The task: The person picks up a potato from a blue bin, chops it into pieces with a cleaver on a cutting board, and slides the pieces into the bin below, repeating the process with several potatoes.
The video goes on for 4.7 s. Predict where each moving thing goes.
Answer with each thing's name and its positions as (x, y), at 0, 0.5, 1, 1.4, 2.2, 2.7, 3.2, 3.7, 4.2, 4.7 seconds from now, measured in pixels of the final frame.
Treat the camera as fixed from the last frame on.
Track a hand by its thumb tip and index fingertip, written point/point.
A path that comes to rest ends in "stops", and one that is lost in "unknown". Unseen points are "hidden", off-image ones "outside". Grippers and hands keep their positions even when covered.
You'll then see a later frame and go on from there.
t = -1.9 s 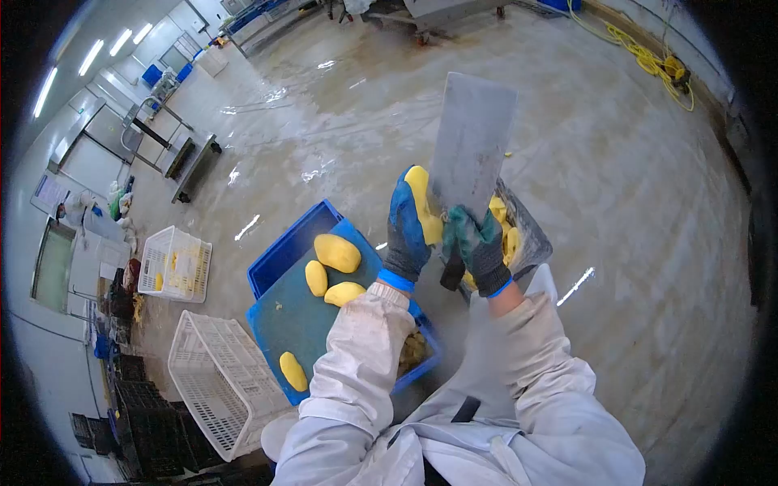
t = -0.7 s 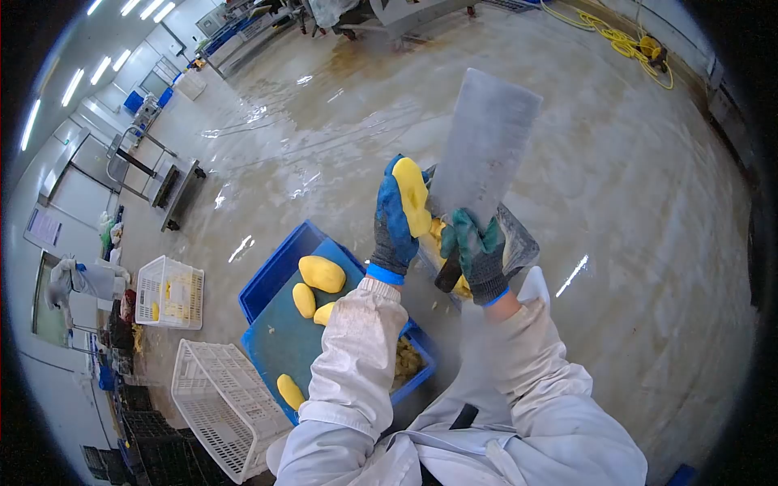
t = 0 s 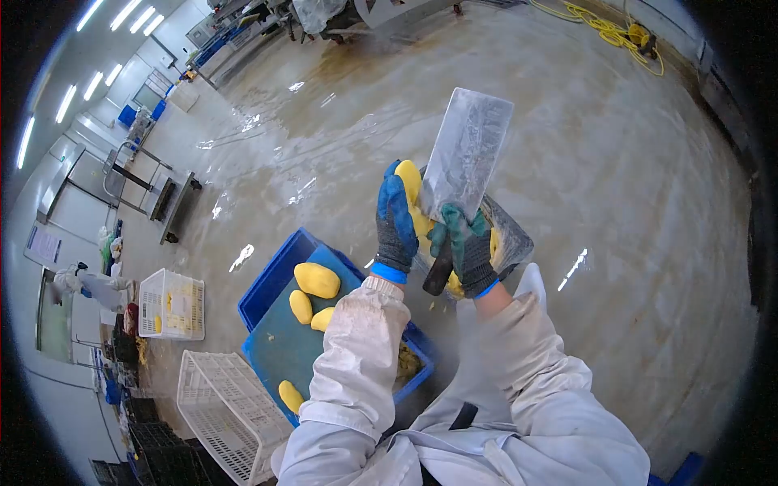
steel cleaver: (466, 160) (482, 163) (406, 162) (469, 146) (447, 161) (429, 166) (383, 222) (406, 193) (423, 165) (416, 162)
peeled potato half: (413, 198) (409, 196) (416, 226) (374, 221) (295, 363) (297, 372) stops
peeled potato half: (291, 396) (291, 396) (291, 396) (291, 396) (291, 396) (294, 394) (313, 320) (367, 259) (392, 237) (398, 212)
left hand: (406, 190)/(401, 169) (404, 189)/(402, 170) (393, 190)/(407, 177) (346, 201)/(378, 184) (300, 364)/(277, 356) (303, 393)/(281, 385) (290, 314)/(307, 293) (344, 248)/(365, 228) (374, 213)/(401, 199) (376, 192)/(398, 180)
right hand: (447, 207)/(442, 209) (466, 200)/(456, 204) (430, 227)/(431, 216) (452, 212)/(449, 209) (440, 216)/(437, 214) (430, 222)/(430, 221) (390, 259)/(388, 270) (402, 248)/(398, 249) (423, 225)/(419, 226) (426, 229)/(427, 228)

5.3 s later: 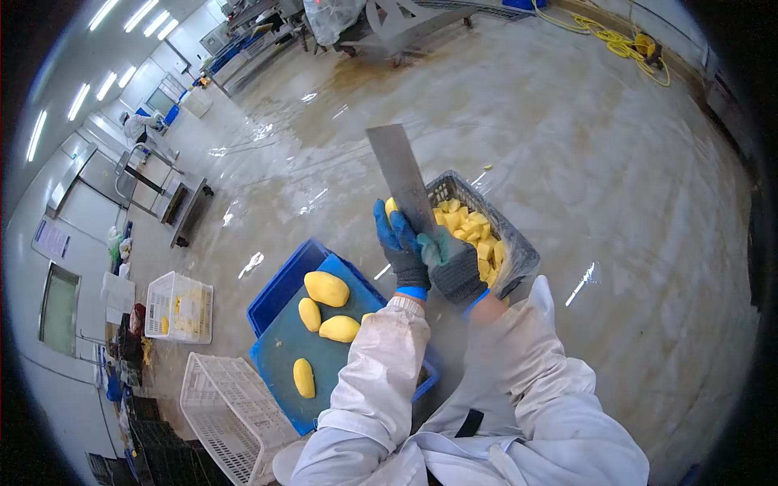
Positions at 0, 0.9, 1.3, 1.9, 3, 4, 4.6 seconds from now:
steel cleaver: (402, 180) (410, 179) (448, 173) (461, 179) (470, 167) (321, 368) (309, 370)
peeled potato half: (304, 378) (304, 378) (304, 378) (304, 378) (304, 378) (324, 375) (320, 374)
peeled potato half: (394, 214) (417, 225) (402, 223) (422, 209) (391, 231) (281, 401) (281, 401)
left hand: (394, 215)/(382, 203) (409, 212)/(412, 202) (379, 211)/(402, 199) (418, 202)/(409, 185) (364, 224)/(392, 206) (328, 378)/(314, 368) (326, 379)/(313, 368)
right hand: (422, 243)/(426, 235) (441, 232)/(445, 224) (445, 225)/(442, 224) (452, 216)/(450, 218) (462, 223)/(453, 227) (350, 397)/(359, 387) (331, 400)/(341, 394)

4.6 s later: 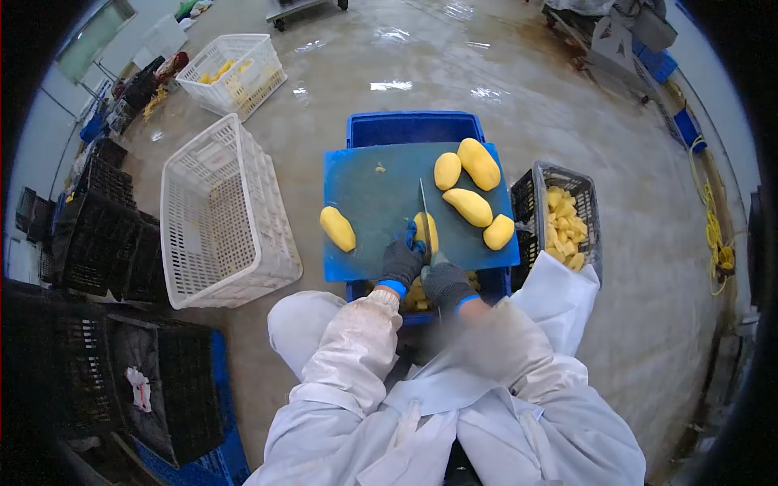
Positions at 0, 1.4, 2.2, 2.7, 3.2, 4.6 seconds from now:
steel cleaver: (425, 221) (389, 226) (433, 193) (403, 210) (399, 213) (394, 229)
peeled potato half: (338, 228) (395, 239) (396, 233) (394, 228) (391, 233) (387, 236)
left hand: (422, 242)/(411, 221) (384, 244)/(377, 228) (443, 239)/(439, 217) (423, 256)/(397, 224) (423, 276)/(415, 249) (422, 280)/(415, 251)
right hand: (426, 267)/(436, 267) (388, 272)/(399, 267) (460, 224)/(461, 215) (448, 229)/(444, 218) (446, 229)/(447, 219) (440, 248)/(440, 241)

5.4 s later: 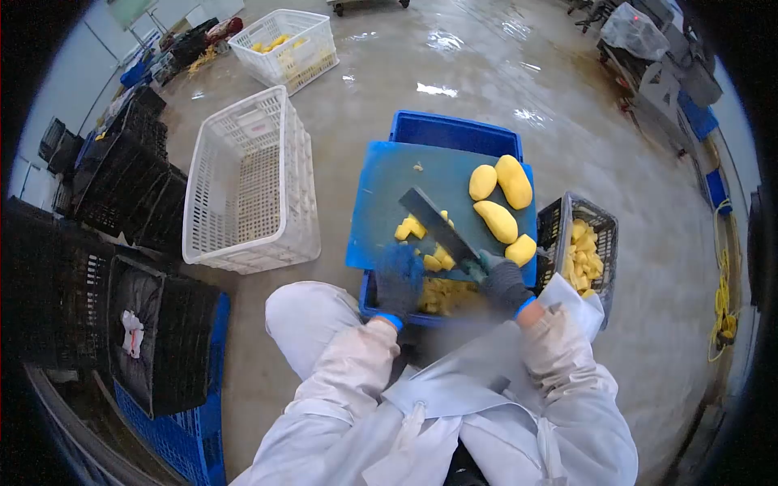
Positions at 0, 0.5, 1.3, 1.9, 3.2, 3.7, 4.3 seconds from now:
steel cleaver: (440, 228) (469, 265) (522, 287) (555, 227) (466, 248) (453, 236) (488, 234)
long tapered peeled potato: (496, 221) (496, 221) (496, 221) (496, 221) (438, 246) (437, 242) (449, 241)
left hand: (419, 266)/(413, 247) (442, 273)/(441, 248) (478, 264)/(484, 256) (467, 288)/(479, 275) (441, 255)/(428, 233) (440, 258)/(426, 237) (447, 251)/(433, 224)
right hand: (474, 269)/(476, 261) (499, 294)/(505, 289) (561, 311)/(566, 298) (570, 278)/(571, 272) (469, 295)/(480, 291) (453, 283)/(466, 279) (490, 275)/(491, 261)

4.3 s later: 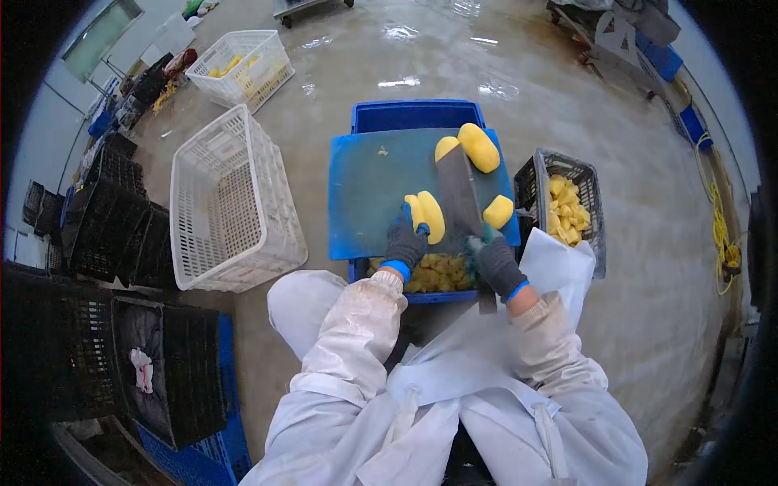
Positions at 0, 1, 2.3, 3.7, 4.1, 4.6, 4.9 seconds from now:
steel cleaver: (458, 198) (455, 217) (412, 213) (400, 201) (403, 206) (400, 210) (396, 220)
long tapered peeled potato: (425, 216) (424, 226) (407, 224) stops
left hand: (424, 225)/(405, 202) (422, 234)/(411, 226) (396, 231)/(391, 216) (432, 262)/(429, 230) (431, 265)/(427, 231) stops
right hand: (468, 238)/(467, 225) (463, 260)/(463, 250) (420, 252)/(431, 249) (444, 209)/(447, 200) (452, 212)/(456, 204) (452, 218)/(457, 208) (443, 232)/(445, 221)

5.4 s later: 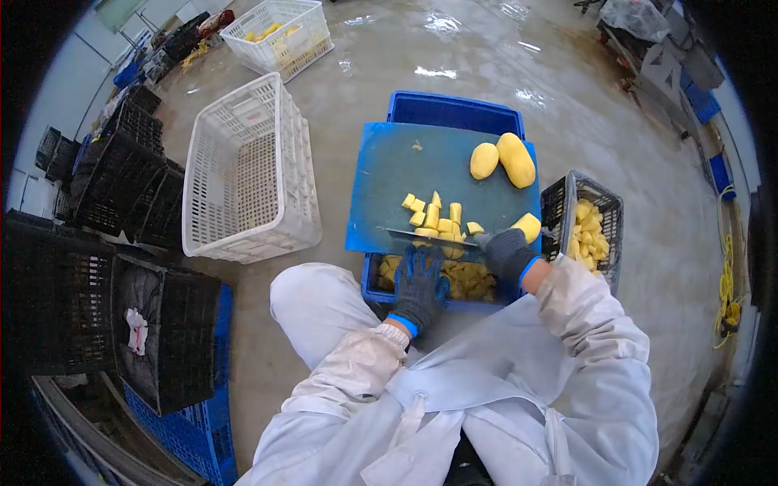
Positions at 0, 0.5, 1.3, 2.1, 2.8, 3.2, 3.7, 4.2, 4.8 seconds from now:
steel cleaver: (428, 239) (473, 198) (491, 185) (495, 190) (476, 261) (583, 199) (534, 205) (443, 221) (423, 204)
long tapered peeled potato: (440, 226) (444, 230) (448, 225) (442, 222) (470, 279) hidden hidden hidden hidden
short blunt peeled potato: (526, 227) (526, 227) (526, 227) (526, 227) (526, 227) (526, 229) (421, 215) (423, 219) (427, 219)
left hand: (445, 283)/(437, 250) (432, 253)/(420, 222) (422, 214)/(425, 187) (410, 222)/(412, 197) (436, 281)/(445, 269) (535, 236)/(536, 206) (431, 224)/(423, 196) (416, 222)/(411, 203) (419, 223)/(408, 203)
right hand: (485, 254)/(482, 244) (497, 245)/(496, 237) (508, 230)/(507, 228) (509, 229)/(512, 228) (517, 287)/(516, 277) (581, 245)/(578, 243) (540, 249)/(537, 248) (461, 274)/(470, 264) (439, 249)/(447, 244)

